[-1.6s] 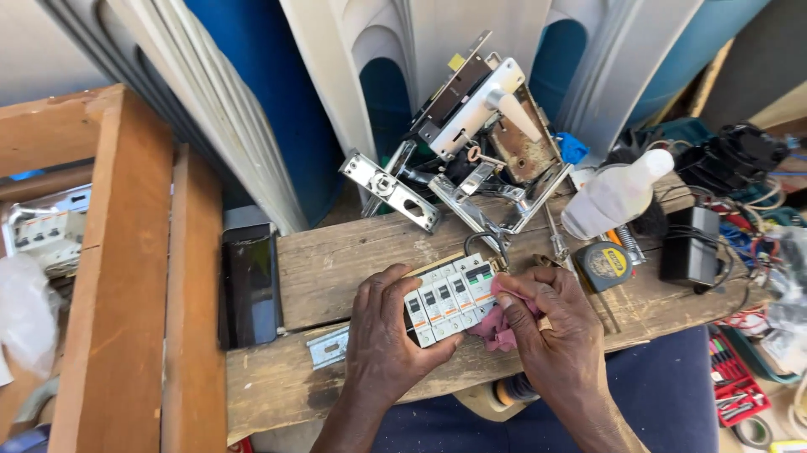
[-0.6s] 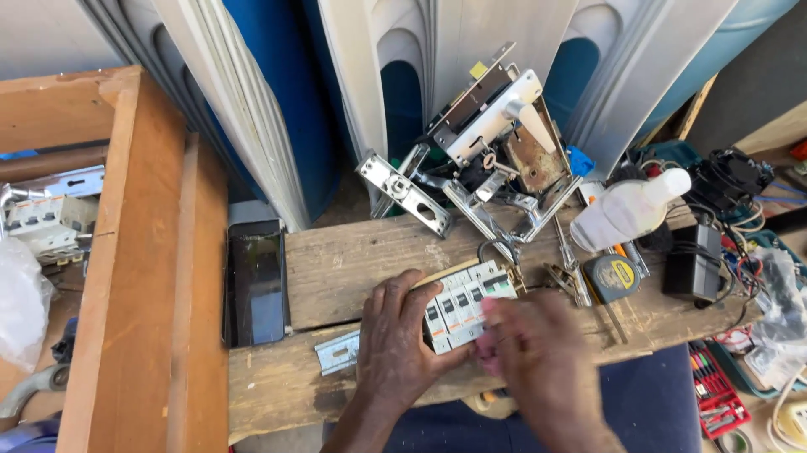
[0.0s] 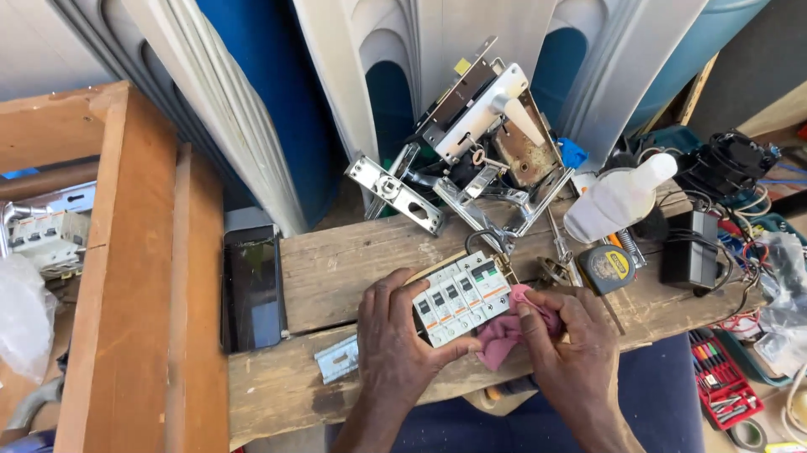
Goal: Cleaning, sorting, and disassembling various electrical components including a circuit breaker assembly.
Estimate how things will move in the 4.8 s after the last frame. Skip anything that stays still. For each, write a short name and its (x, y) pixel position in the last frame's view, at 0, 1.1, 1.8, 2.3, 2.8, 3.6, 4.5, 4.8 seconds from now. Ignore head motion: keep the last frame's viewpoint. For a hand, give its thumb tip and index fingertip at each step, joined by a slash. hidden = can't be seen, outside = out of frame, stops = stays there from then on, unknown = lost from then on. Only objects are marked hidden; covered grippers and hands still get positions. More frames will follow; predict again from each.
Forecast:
white circuit breaker assembly on rail: (459, 298) (457, 302) (440, 293) (435, 290) stops
white plastic bottle: (615, 200) (615, 200) (615, 200) (615, 200) (615, 200) (615, 200) (615, 200) (634, 182)
round rusty metal wheel: (554, 271) (554, 271) (554, 271) (554, 271) (543, 276) (549, 253) (535, 180) (535, 180)
left hand: (481, 348)/(421, 284) (456, 346)/(430, 293) (449, 333)/(411, 276) (443, 330)/(405, 272) stops
right hand: (523, 308)/(530, 297) (518, 311)/(519, 276) (554, 294)/(551, 282) (581, 295)/(582, 278) (550, 297)/(540, 263) (529, 265)/(544, 240) (658, 185)/(711, 157) (636, 178)/(655, 187)

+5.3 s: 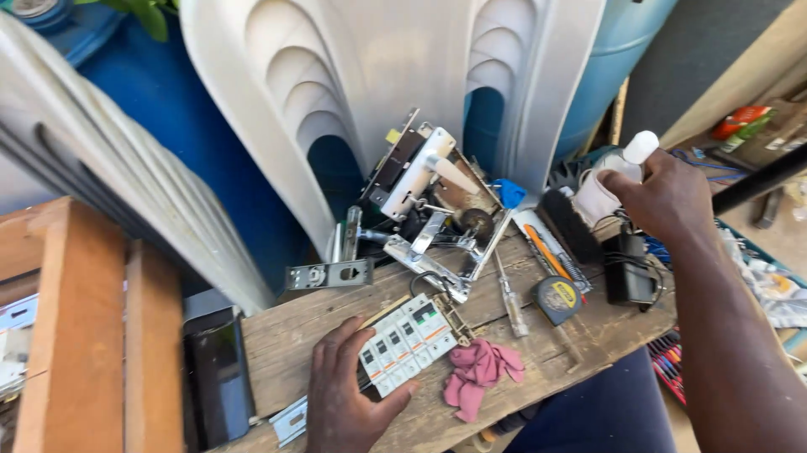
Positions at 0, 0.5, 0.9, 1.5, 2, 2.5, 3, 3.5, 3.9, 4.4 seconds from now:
white plastic bottle: (609, 182) (608, 189) (627, 185) stops
silver door handle with plate: (330, 273) (330, 273) (344, 279) (357, 239) (340, 230) (358, 232) stops
clear-handled screwdriver: (509, 301) (509, 301) (509, 301) (509, 301) (546, 303) (539, 305) (546, 311) (520, 307) stops
left hand: (414, 385)/(370, 332) (391, 392)/(371, 330) (348, 302)/(345, 252) (362, 258)/(346, 222) (344, 246)/(344, 228) (358, 228)/(343, 202) (358, 256)/(330, 216) (426, 352)/(386, 296) (436, 377)/(398, 299) (434, 375)/(399, 300)
right hand: (601, 173)/(644, 191) (619, 157)/(655, 143) (650, 198)/(646, 202) (504, 290)/(500, 287) (502, 299)/(498, 300) (492, 306)/(487, 307) (489, 311)/(484, 310) (503, 315)/(499, 299) (467, 306)/(450, 271) (464, 297)/(441, 257)

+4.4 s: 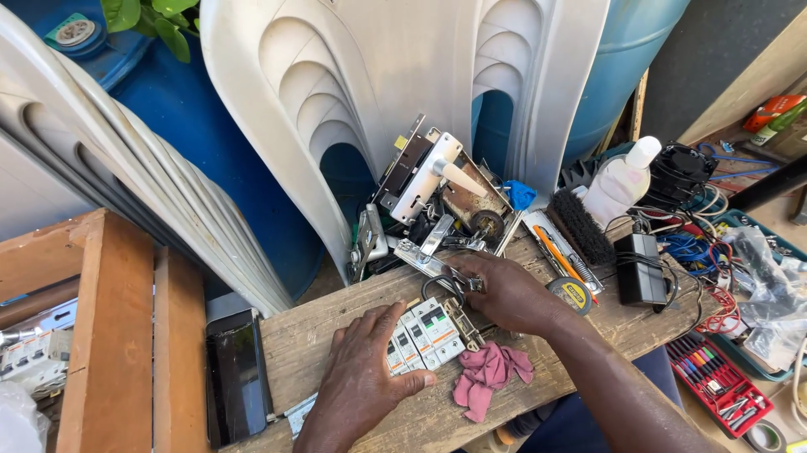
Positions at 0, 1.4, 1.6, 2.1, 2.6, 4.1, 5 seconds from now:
chrome lever handle with plate: (432, 264) (428, 261) (440, 232) (508, 160) (500, 177) (497, 187) (497, 187)
left hand: (435, 375)/(402, 301) (434, 382)/(409, 309) (436, 377)/(409, 308) (435, 378)/(414, 314) (431, 378)/(413, 315) (430, 353)/(412, 304) (436, 393)/(417, 341)
right hand: (466, 298)/(444, 259) (438, 257)/(419, 248) (465, 228)/(461, 208) (534, 165)/(528, 171) (527, 185)/(523, 206) (495, 309)/(470, 285) (467, 298)/(446, 300)

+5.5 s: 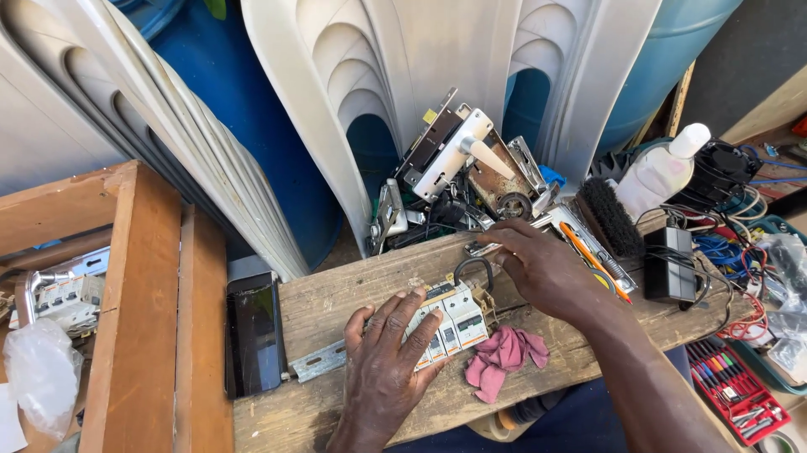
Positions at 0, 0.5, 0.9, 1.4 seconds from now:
left hand: (449, 361)/(435, 317) (448, 358)/(435, 313) (452, 358)/(431, 316) (452, 355)/(410, 307)
right hand: (500, 255)/(476, 240) (491, 282)/(485, 265) (493, 261)/(480, 245) (478, 244)/(477, 227)

